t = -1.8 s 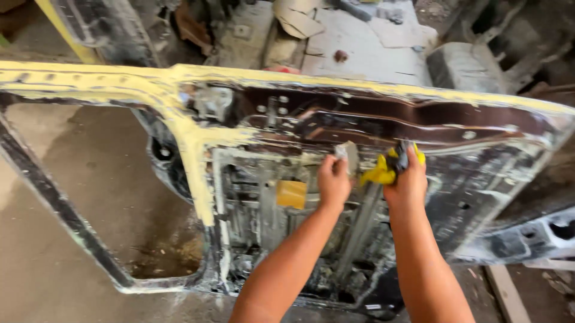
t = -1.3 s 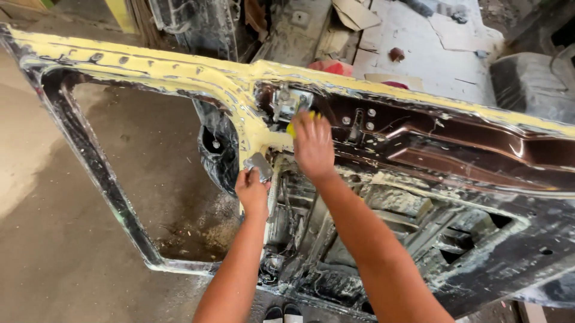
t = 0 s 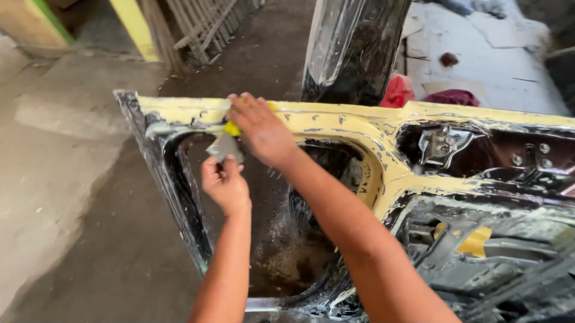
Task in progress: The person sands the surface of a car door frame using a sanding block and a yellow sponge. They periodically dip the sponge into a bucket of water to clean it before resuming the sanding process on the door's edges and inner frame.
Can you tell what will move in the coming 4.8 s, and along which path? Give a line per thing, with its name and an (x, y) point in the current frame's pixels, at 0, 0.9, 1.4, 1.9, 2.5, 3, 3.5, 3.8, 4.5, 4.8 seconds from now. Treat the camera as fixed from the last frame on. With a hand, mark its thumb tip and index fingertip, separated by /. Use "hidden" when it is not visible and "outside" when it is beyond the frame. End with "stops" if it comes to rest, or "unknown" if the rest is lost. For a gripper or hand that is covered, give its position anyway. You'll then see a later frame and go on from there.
gray sandpaper sanding block: (225, 149) (287, 124) (304, 127) (307, 126) (304, 122) (307, 122) (306, 122) (310, 126) (306, 125) (305, 125)
yellow and black sponge: (238, 125) (341, 101) (338, 105) (337, 105) (340, 104) (340, 104) (333, 108) (339, 110) stops
left hand: (229, 157)/(224, 156) (301, 144)/(297, 124) (311, 143)/(303, 123) (315, 148)/(305, 122) (320, 148)/(307, 123) (319, 150)/(309, 123) (321, 149)/(313, 127) stops
right hand: (244, 134)/(230, 110) (336, 106)/(345, 94) (334, 110)/(343, 95) (333, 111)/(342, 93) (334, 111)/(343, 94) (334, 109)/(342, 94) (326, 116)/(334, 103) (333, 114)/(341, 102) stops

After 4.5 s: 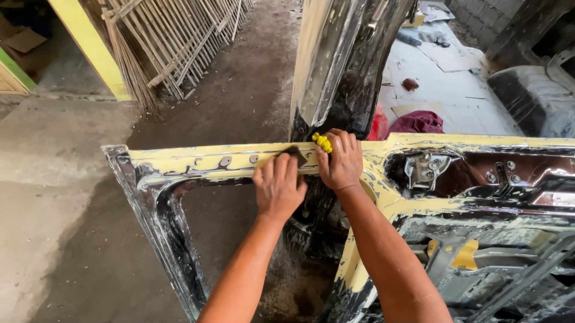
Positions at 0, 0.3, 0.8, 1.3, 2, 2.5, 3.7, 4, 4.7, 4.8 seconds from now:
gray sandpaper sanding block: (291, 158) (290, 158) (287, 158) (260, 160) (269, 161) (273, 162) (258, 159) (259, 160) (275, 164) (261, 158)
yellow and black sponge: (323, 144) (324, 144) (322, 144) (321, 144) (321, 144) (304, 138) stops
left hand: (305, 183)/(296, 161) (305, 183)/(296, 162) (300, 184)/(291, 162) (288, 184)/(269, 162) (294, 192)/(270, 163) (291, 192)/(273, 163) (283, 191)/(270, 161) (283, 192)/(268, 163) (290, 192)/(275, 164) (289, 188)/(273, 161)
right hand: (318, 149)/(324, 137) (317, 147)/(323, 136) (317, 147)/(324, 136) (317, 148)/(323, 136) (316, 148)/(323, 137) (301, 141)/(311, 135) (297, 144)/(305, 135) stops

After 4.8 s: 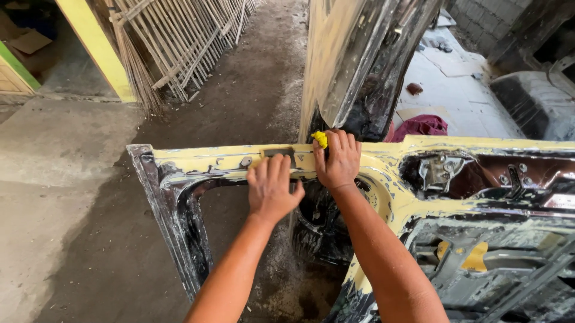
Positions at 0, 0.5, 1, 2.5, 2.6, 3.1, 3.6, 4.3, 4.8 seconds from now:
left hand: (304, 187)/(289, 160) (304, 186)/(290, 159) (299, 189)/(287, 160) (297, 189)/(287, 165) (297, 187)/(286, 162) (302, 189)/(290, 161) (297, 189)/(285, 160) (299, 187)/(288, 160) (288, 186)/(278, 159)

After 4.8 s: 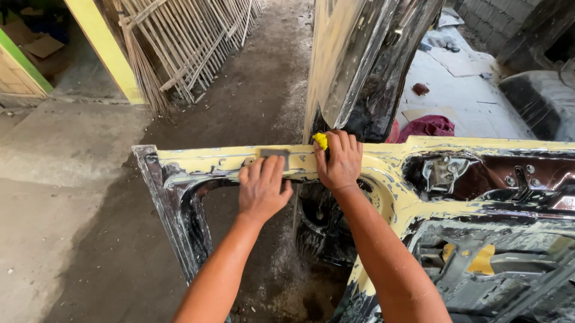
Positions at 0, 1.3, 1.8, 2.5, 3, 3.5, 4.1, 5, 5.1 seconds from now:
gray sandpaper sanding block: (274, 159) (267, 162) (258, 160) (252, 157) (304, 160) (312, 154) (311, 151) (316, 151) (273, 144)
yellow and black sponge: (322, 142) (346, 145) stops
left hand: (291, 188)/(280, 161) (282, 187)/(264, 161) (279, 187)/(264, 160) (280, 188)/(263, 161) (316, 193)/(304, 162) (327, 193)/(309, 154) (328, 187)/(307, 153) (332, 184)/(316, 154) (309, 175)/(287, 148)
right hand: (316, 146)/(323, 137) (339, 147)/(349, 136) stops

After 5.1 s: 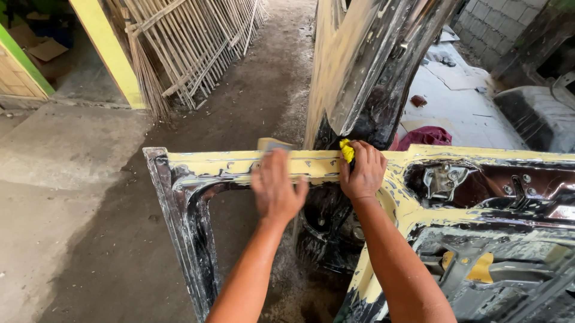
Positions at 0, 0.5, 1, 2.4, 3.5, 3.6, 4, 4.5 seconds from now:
gray sandpaper sanding block: (275, 148) (304, 165) (292, 164) (292, 163) (311, 163) (312, 163) (306, 161) (256, 150)
left hand: (309, 179)/(288, 153) (315, 190)/(299, 165) (310, 192)/(296, 165) (309, 196)/(294, 163) (336, 205)/(320, 167) (332, 202)/(320, 167) (336, 198)/(315, 166) (291, 179)/(264, 154)

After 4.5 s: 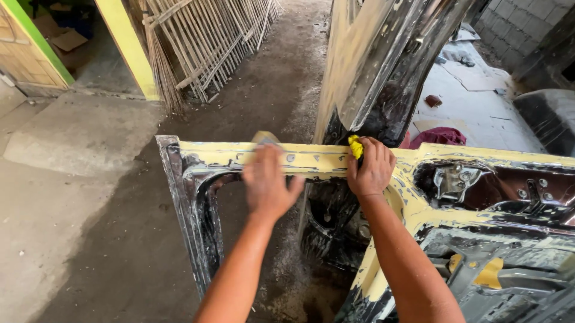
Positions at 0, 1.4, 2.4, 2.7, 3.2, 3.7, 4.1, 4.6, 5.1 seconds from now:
gray sandpaper sanding block: (267, 143) (263, 148) (180, 152) (205, 150) (229, 145) (225, 144) (231, 145) (245, 147) (250, 145)
yellow and black sponge: (356, 147) (305, 140) (233, 145) (279, 134) (278, 137) (315, 135) stops
left hand: (299, 173)/(274, 147) (269, 148)/(256, 138) (182, 147)/(177, 147) (215, 148)/(202, 143) (238, 146)/(224, 134) (232, 146)/(222, 130) (237, 148)/(227, 130) (253, 150)/(242, 134) (259, 147)/(248, 130)
right hand: (351, 152)/(361, 138) (300, 143)/(307, 136) (234, 151)/(231, 129) (273, 141)/(285, 136) (275, 141)/(285, 131) (310, 141)/(320, 133) stops

